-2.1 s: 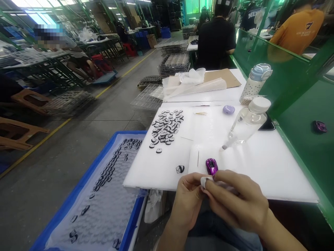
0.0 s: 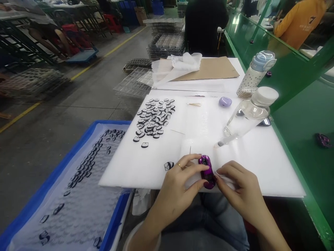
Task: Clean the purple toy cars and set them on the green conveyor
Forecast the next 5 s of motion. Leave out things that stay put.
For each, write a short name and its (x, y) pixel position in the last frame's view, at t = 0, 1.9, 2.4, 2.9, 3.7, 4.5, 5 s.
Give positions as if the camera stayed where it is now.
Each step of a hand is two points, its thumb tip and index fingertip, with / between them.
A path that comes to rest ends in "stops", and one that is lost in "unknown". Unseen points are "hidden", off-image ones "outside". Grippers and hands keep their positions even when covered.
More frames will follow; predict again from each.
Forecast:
purple toy car: (207, 172) (257, 164) (313, 212) outside stops
purple toy car: (323, 140) (323, 140) outside (263, 176) (213, 179) (219, 182) (220, 182)
white wiping cloth: (228, 181) (259, 153) stops
clear plastic syringe: (229, 139) (229, 139) (229, 139) (229, 139) (308, 182) (312, 226) (271, 180)
left hand: (202, 177)/(209, 169) (196, 184)/(203, 180) unknown
right hand: (218, 176)/(216, 178) (254, 169)/(259, 157) outside (269, 180)/(261, 166) (281, 183)/(266, 178) (295, 215)/(281, 227) (323, 174)/(269, 191)

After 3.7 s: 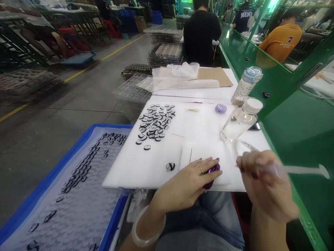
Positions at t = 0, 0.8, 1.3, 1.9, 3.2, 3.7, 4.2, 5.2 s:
purple toy car: (211, 174) (217, 177) (218, 177) (217, 177) (217, 178) (215, 185) (216, 177) (218, 183)
clear plastic syringe: (279, 170) (286, 205) (259, 175) (262, 179) hidden (229, 140) stops
thin toothpick: (190, 155) (190, 155) (190, 155) (190, 155) (190, 155) (189, 157) (231, 179) (196, 152)
left hand: (202, 188)/(224, 175) (227, 196)/(219, 167) (226, 196)/(220, 167) (225, 195)/(219, 167) (229, 195)/(220, 168) (231, 196)/(217, 174) (233, 196)/(218, 168) (229, 194)/(214, 174)
right hand: (262, 172)/(252, 171) (272, 196)/(265, 210) (292, 166)/(256, 183) (298, 179)/(255, 186) unknown

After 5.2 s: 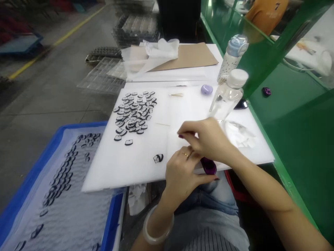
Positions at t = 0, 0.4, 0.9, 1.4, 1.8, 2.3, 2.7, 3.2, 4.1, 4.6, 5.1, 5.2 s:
purple toy car: (208, 165) (208, 161) (201, 151) (201, 151) (201, 151) (201, 151) (201, 151) (201, 151) (201, 151) (203, 150) (203, 152) (203, 152)
white wiping cloth: (240, 135) (241, 134) (243, 133) (290, 102) (241, 80) (251, 82) (259, 84) (187, 153) (212, 160) (221, 156) stops
small black-rimmed car window piece: (159, 158) (159, 158) (156, 159) (154, 159) (149, 159) (141, 157) (191, 154) (182, 157) (194, 161) (205, 156) stops
left hand: (220, 172)/(204, 156) (215, 173)/(210, 150) (167, 162)/(172, 157) (148, 162)/(154, 153) (147, 159)/(150, 157) (144, 160)/(145, 154) (187, 157)/(195, 152) (185, 157)/(190, 152) (194, 165)/(193, 157) (208, 157)/(208, 152) (201, 154)/(205, 147) (201, 155)/(206, 146)
right hand: (185, 134)/(180, 139) (224, 125)/(221, 133) (246, 118)/(245, 123) (332, 81)/(309, 94) (238, 85)/(246, 71) unknown

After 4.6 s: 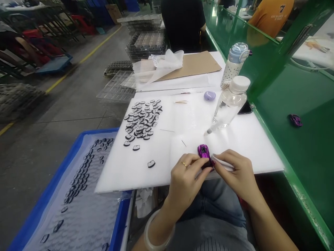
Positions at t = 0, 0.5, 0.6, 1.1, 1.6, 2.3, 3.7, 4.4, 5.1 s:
purple toy car: (205, 156) (205, 159) (205, 159) (208, 159) (208, 157) (312, 173) (312, 173) (312, 173) hidden
purple toy car: (295, 121) (295, 121) (295, 121) (295, 121) (295, 121) (310, 137) (192, 174) (188, 166) (188, 166)
white wiping cloth: (223, 162) (222, 163) (222, 163) (222, 162) (247, 136) stops
clear plastic syringe: (217, 127) (217, 127) (217, 127) (217, 127) (217, 127) (217, 127) (230, 137) (249, 156) (245, 155)
left hand: (209, 164)/(209, 159) (202, 161)/(206, 154) (202, 162)/(207, 153) (206, 168)/(207, 152) (214, 187)/(204, 156) (204, 170)/(206, 171) (208, 185)/(208, 157) (208, 177)/(206, 156) (207, 176)/(207, 157)
right hand: (215, 161)/(211, 160) (213, 161)/(211, 161) (214, 161)/(212, 163) (221, 161)/(216, 158) (208, 159)/(210, 146) (312, 137)/(322, 139) (224, 142)/(219, 145) (287, 148)/(247, 172) (267, 146)/(238, 168)

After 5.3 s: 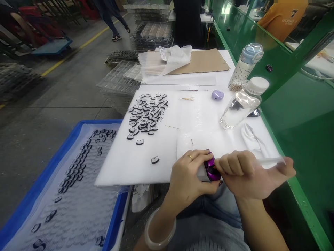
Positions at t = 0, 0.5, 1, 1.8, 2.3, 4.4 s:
purple toy car: (212, 168) (213, 166) (215, 167) (215, 167) (215, 168) (206, 152)
white wiping cloth: (254, 139) (254, 139) (254, 139) (254, 139) hidden (266, 163)
clear plastic syringe: (261, 162) (245, 162) (265, 171) (271, 180) (292, 155) (220, 126)
small black-rimmed car window piece: (155, 160) (155, 160) (155, 160) (155, 160) (155, 160) (183, 167)
left hand: (214, 178)/(215, 157) (217, 177)/(214, 157) (216, 176)/(214, 156) (218, 177)/(214, 157) (220, 180)/(214, 159) (184, 167)/(188, 159)
right hand: (289, 158)/(251, 173) (266, 168)/(241, 175) (313, 177)/(255, 179) outside/(260, 187) outside/(258, 165) (268, 149)/(270, 148)

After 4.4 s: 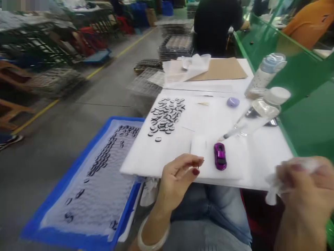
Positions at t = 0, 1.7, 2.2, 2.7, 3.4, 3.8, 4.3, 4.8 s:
white wiping cloth: (284, 176) hidden hidden (247, 167) (237, 164) (237, 164) (227, 163) (257, 157)
small black-rimmed car window piece: (198, 166) hidden hidden (209, 161) (225, 159) (224, 158) (224, 159) (223, 160)

